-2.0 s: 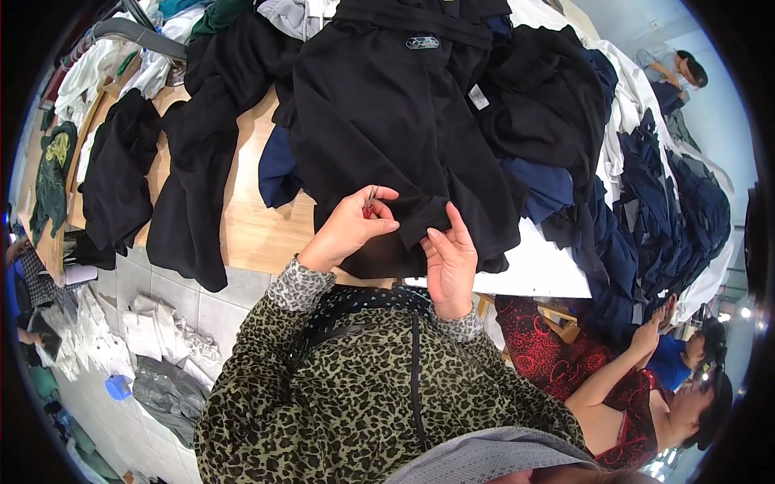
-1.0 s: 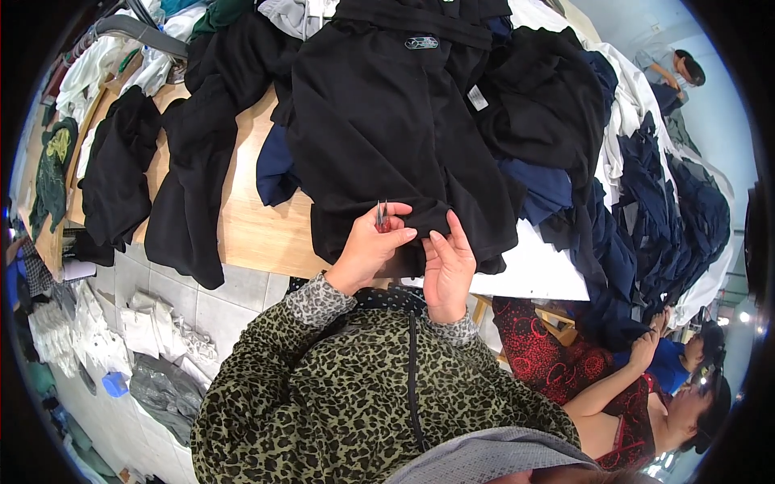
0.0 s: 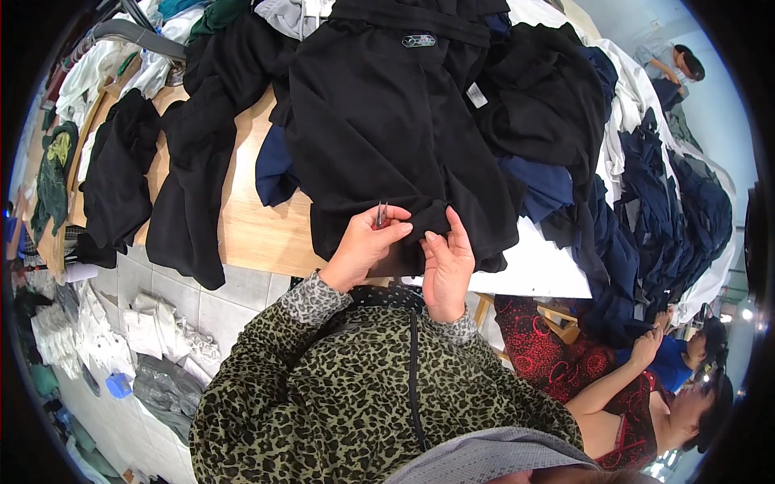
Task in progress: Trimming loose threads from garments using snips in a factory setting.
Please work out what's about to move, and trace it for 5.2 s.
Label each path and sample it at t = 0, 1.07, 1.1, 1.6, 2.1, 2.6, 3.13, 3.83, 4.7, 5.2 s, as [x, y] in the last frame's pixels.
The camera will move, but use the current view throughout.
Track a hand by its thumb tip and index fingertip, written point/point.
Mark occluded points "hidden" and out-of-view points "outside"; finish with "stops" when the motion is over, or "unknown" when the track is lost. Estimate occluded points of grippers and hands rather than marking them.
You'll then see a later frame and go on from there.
red-handled thread snips: [380, 218] hidden hidden [378, 203] [386, 207] [395, 212] [384, 208] hidden hidden [381, 223]
left hand: [408, 224]/[407, 215] [407, 228]/[409, 220] [406, 226]/[407, 222] [402, 210]/[403, 211] [400, 222]/[402, 209] [414, 220]/[415, 221] [406, 217]/[407, 215] [407, 237]/[405, 233] [396, 202]/[400, 189] [406, 221]/[401, 219]
right hand: [431, 233]/[447, 208] [430, 234]/[433, 229] [431, 232]/[435, 230] [438, 225]/[430, 209] [435, 224]/[434, 201] [433, 227]/[428, 207] [437, 225]/[432, 207] [426, 243]/[414, 229] [420, 233]/[413, 211] [410, 230]/[433, 195]

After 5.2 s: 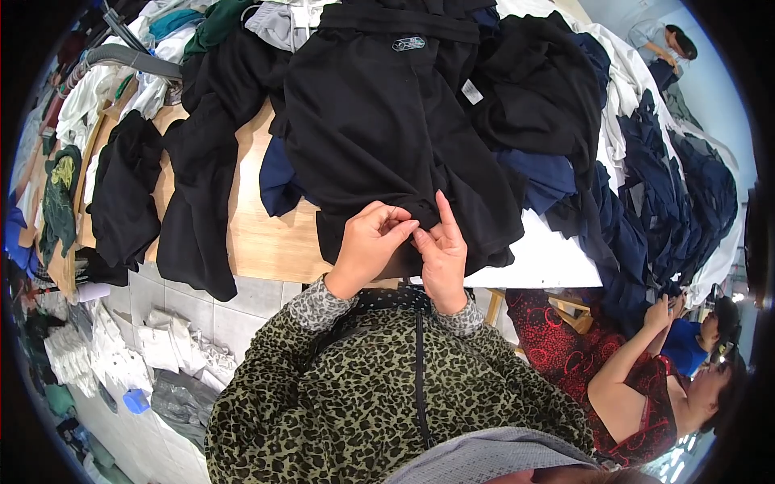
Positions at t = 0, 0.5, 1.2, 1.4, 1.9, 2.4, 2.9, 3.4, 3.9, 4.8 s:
red-handled thread snips: [386, 225] [374, 218] hidden hidden hidden [403, 231] [408, 230] [383, 206] [380, 216] [374, 232]
left hand: [410, 222]/[405, 220] [404, 220]/[399, 222] [405, 229]/[402, 225] [401, 234]/[396, 235] [406, 235]/[401, 236] [403, 245]/[402, 216] [406, 242]/[400, 221] [412, 225]/[419, 181] [406, 247]/[416, 244] [398, 236]/[397, 227]
right hand: [415, 230]/[435, 194] [420, 230]/[436, 191] [419, 232]/[429, 201] [419, 232]/[428, 202] [416, 233]/[414, 220] [436, 219]/[433, 216] [434, 220]/[432, 216] [433, 237]/[430, 229] [449, 251]/[426, 255] [475, 213]/[453, 208]

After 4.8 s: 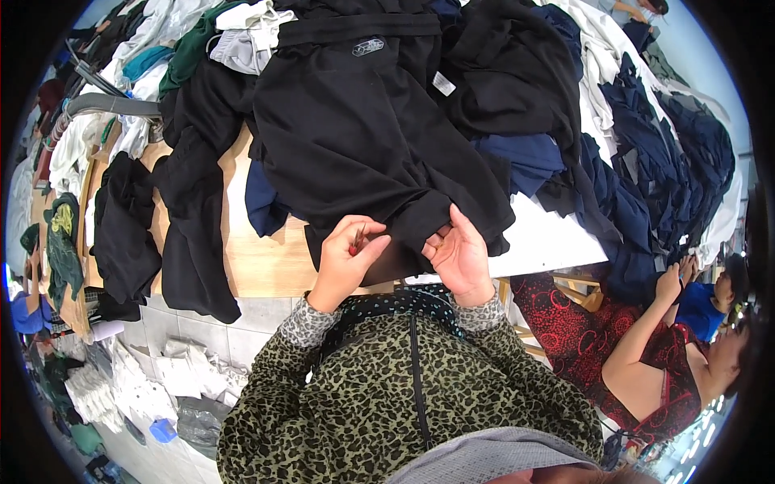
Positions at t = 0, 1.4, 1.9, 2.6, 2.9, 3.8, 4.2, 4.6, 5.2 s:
red-handled thread snips: [360, 240] [375, 230] [375, 229] [379, 229] [378, 249] [350, 214] [353, 206] [367, 214] [370, 215]
left hand: [384, 240]/[382, 231] [402, 235]/[401, 227] [402, 234]/[400, 226] [406, 233]/[403, 228] [404, 241]/[398, 231] [373, 213]/[376, 218] [375, 206]/[377, 210] [394, 217]/[393, 220] [390, 216]/[393, 221]
right hand: [458, 206]/[435, 204] [427, 228]/[432, 201] [424, 227]/[435, 197] [434, 219]/[445, 197] [440, 217]/[454, 193] [414, 218]/[418, 217] [421, 203]/[413, 213] [415, 209]/[408, 218] [411, 215]/[404, 223]

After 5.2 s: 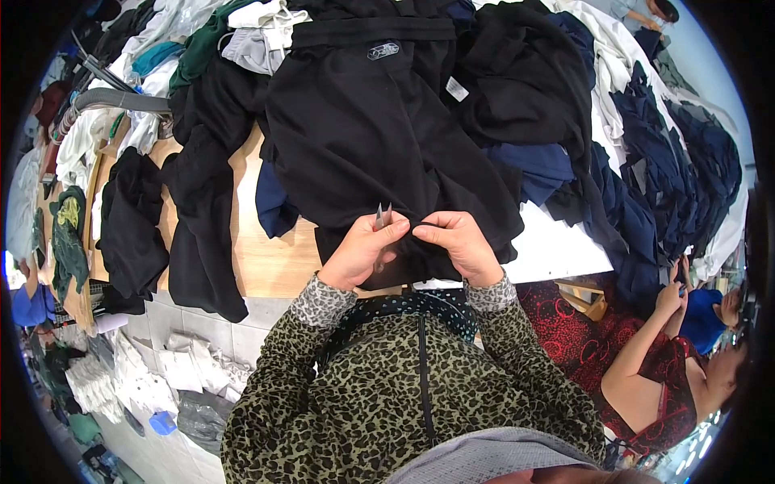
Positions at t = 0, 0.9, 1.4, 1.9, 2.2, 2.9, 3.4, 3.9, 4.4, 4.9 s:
red-handled thread snips: [383, 220] [383, 224] [377, 217] [356, 201] [352, 223] [346, 221] [341, 219] [361, 230] [362, 220] [363, 211]
left hand: [403, 222]/[405, 227] [408, 226]/[409, 231] [403, 220]/[405, 223] [382, 220]/[383, 212] [368, 228]/[373, 215] [356, 198]/[344, 184] [376, 220]/[366, 203] [392, 225]/[385, 207] [392, 222]/[388, 213] [385, 211]/[387, 214]
right hand: [423, 222]/[417, 229] [433, 230]/[424, 229] [434, 222]/[424, 225] [405, 239]/[394, 220] [409, 230]/[398, 225] [387, 208]/[377, 187] [412, 204]/[409, 184] [410, 215]/[411, 187] [404, 219]/[409, 191] [398, 223]/[405, 192]

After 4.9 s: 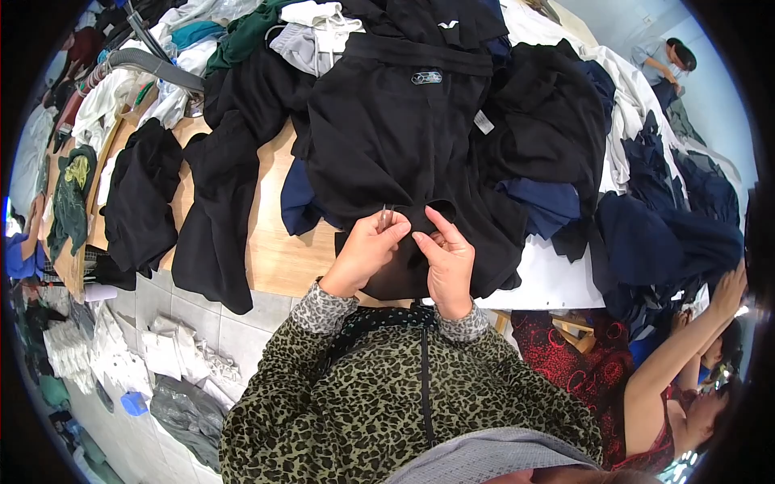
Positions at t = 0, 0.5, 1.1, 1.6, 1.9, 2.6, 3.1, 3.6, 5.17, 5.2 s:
red-handled thread snips: [385, 220] [382, 220] [382, 235] [383, 222] [379, 227] [392, 233] [401, 238] [408, 240] hidden hidden
left hand: [406, 223]/[407, 227] [401, 224]/[403, 227] [408, 230]/[407, 223] [405, 223]/[403, 228] [402, 228]/[401, 233] [414, 242]/[410, 235] [405, 253]/[401, 220] [410, 251]/[403, 225] [396, 254]/[404, 252] [394, 253]/[402, 251]
right hand: [416, 236]/[426, 208] [417, 235]/[426, 208] [419, 237]/[428, 210] [419, 240]/[428, 212] [417, 241]/[427, 214] [420, 239]/[419, 231] [436, 227]/[429, 228] [433, 229]/[429, 229] [479, 234]/[479, 205] [479, 234]/[479, 206]

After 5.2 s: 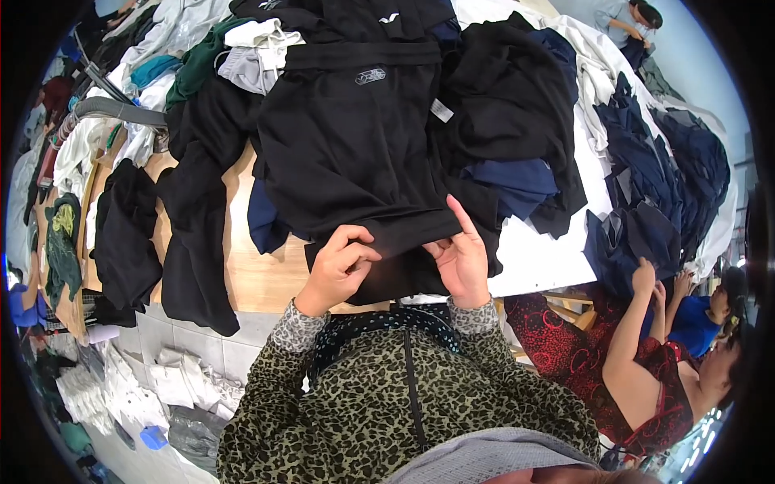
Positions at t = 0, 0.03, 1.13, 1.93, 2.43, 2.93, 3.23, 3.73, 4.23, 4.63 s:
red-handled thread snips: hidden hidden [353, 259] [380, 237] [374, 240] [372, 238] [372, 237] hidden hidden hidden
left hand: [368, 259]/[375, 256] [366, 259]/[373, 256] [380, 261]/[380, 246] [401, 240]/[399, 246] [400, 245]/[398, 242] [400, 243]/[397, 241] [391, 238]/[391, 242] [395, 238]/[392, 241] [402, 247]/[399, 240] [383, 239]/[380, 239]
right hand: [450, 227]/[447, 197] [451, 226]/[448, 198] [426, 241]/[450, 204] [423, 242]/[446, 204] [418, 248]/[448, 204] [416, 249]/[448, 208] [418, 244]/[447, 206] [417, 245]/[441, 201] [417, 246]/[418, 219] [420, 242]/[419, 217]

